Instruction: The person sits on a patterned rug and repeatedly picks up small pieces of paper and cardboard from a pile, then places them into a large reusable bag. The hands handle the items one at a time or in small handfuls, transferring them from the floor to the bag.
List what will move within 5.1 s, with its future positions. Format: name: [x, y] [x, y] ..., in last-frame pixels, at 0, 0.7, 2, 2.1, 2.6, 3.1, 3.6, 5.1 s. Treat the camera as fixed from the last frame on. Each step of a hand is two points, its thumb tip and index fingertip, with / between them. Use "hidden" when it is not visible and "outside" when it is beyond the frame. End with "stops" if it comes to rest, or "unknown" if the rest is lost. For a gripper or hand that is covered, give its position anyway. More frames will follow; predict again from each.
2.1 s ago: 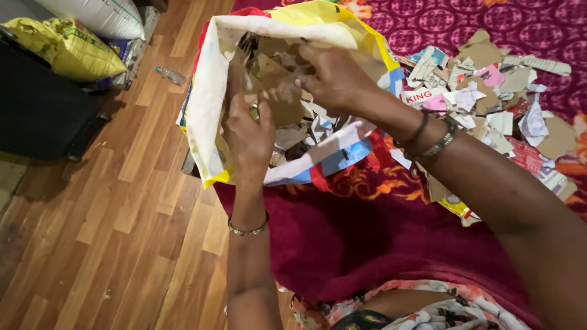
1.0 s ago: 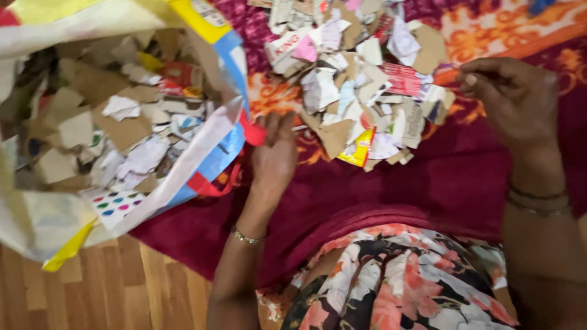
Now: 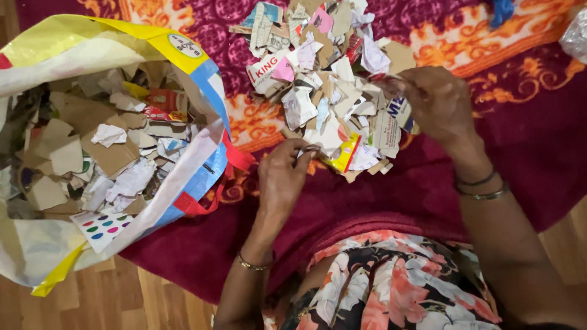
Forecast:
red printed carton piece: [390, 85] [207, 101] [177, 109] stops
bright green cardboard square: hidden hidden hidden hidden [301, 87] [222, 118] [99, 131] [120, 133]
off-white cardboard piece: hidden hidden [331, 135] [337, 133] [390, 101] [330, 100] [118, 111] [157, 120]
small grey-white scrap: [312, 148] [133, 140] hidden hidden hidden hidden hidden hidden
left hand: [310, 153]/[305, 144] [132, 139]/[133, 138] [304, 122]/[298, 101] [305, 124]/[296, 102] [286, 108]/[283, 96] [191, 158]/[203, 147] [79, 160]/[44, 144] [294, 116]/[288, 103]
right hand: [401, 82]/[402, 78] [220, 113]/[203, 86] [343, 136]/[351, 114] [354, 132]/[357, 110] [410, 110]/[411, 89] [346, 113]/[341, 95] [115, 115]/[99, 73] [380, 144]/[396, 108]

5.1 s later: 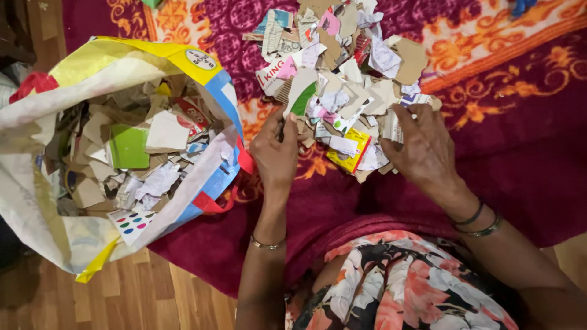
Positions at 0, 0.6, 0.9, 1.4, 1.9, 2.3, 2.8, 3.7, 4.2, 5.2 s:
white carton piece with green curve: [301, 93] [305, 104] [308, 109] [212, 121] [124, 144] [117, 150] [117, 150] [117, 150] [117, 150] hidden
brown cardboard piece with pale torn edge: [393, 125] [392, 119] [415, 116] [283, 120] [145, 131] [178, 134] stops
yellow packet piece: [348, 150] [348, 150] [348, 150] [348, 150] [348, 150] [348, 150] [348, 150] [342, 140] [327, 130] [118, 157]
white carton piece with purple letters: [419, 101] [419, 101] [419, 101] [419, 101] [419, 101] [419, 101] [419, 101] [412, 103] [414, 109] [150, 128]
small white paper slip: [343, 145] [343, 145] [343, 145] [343, 145] [343, 145] [343, 145] [343, 145] [345, 138] [328, 153] [289, 188]
left hand: [292, 118]/[286, 106] [294, 131]/[293, 117] [295, 135]/[296, 121] [194, 161]/[200, 147] [113, 182]/[77, 175] [225, 205]/[216, 186] [346, 170]/[338, 145] [341, 153]/[333, 132] [314, 146]/[308, 127] [96, 188]/[66, 174]
right hand: [383, 142]/[397, 104] [395, 134]/[391, 101] [426, 111]/[422, 86] [278, 108]/[267, 93] [142, 116]/[103, 90] [297, 96]/[285, 95] [389, 190]/[397, 172] [420, 110]/[427, 92] [425, 109]/[437, 97] [144, 133]/[139, 114]

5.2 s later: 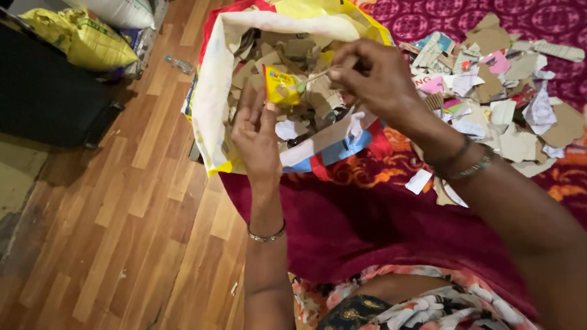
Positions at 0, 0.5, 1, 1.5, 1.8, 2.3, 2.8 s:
yellow packet piece: [283, 87] [285, 110] stops
white carton piece with purple letters: [318, 76] [298, 91] stops
small white paper slip: [418, 182] [418, 182] [494, 183] [573, 185] [524, 193] hidden hidden
crumpled white paper strip: [484, 195] [484, 195] [484, 195] [484, 195] [484, 195] [467, 187] [470, 186]
left hand: [269, 100]/[248, 79] [338, 165]/[339, 151] [397, 186]/[396, 172] [413, 156]/[406, 153] [405, 166]/[406, 162] [408, 185]/[413, 177] [433, 197]/[435, 201]
right hand: [333, 74]/[333, 59] [454, 104]/[448, 95] [420, 195]/[409, 181] [560, 188]/[560, 182] [515, 197]/[513, 187] [466, 198]/[475, 176] [476, 194]/[476, 179]

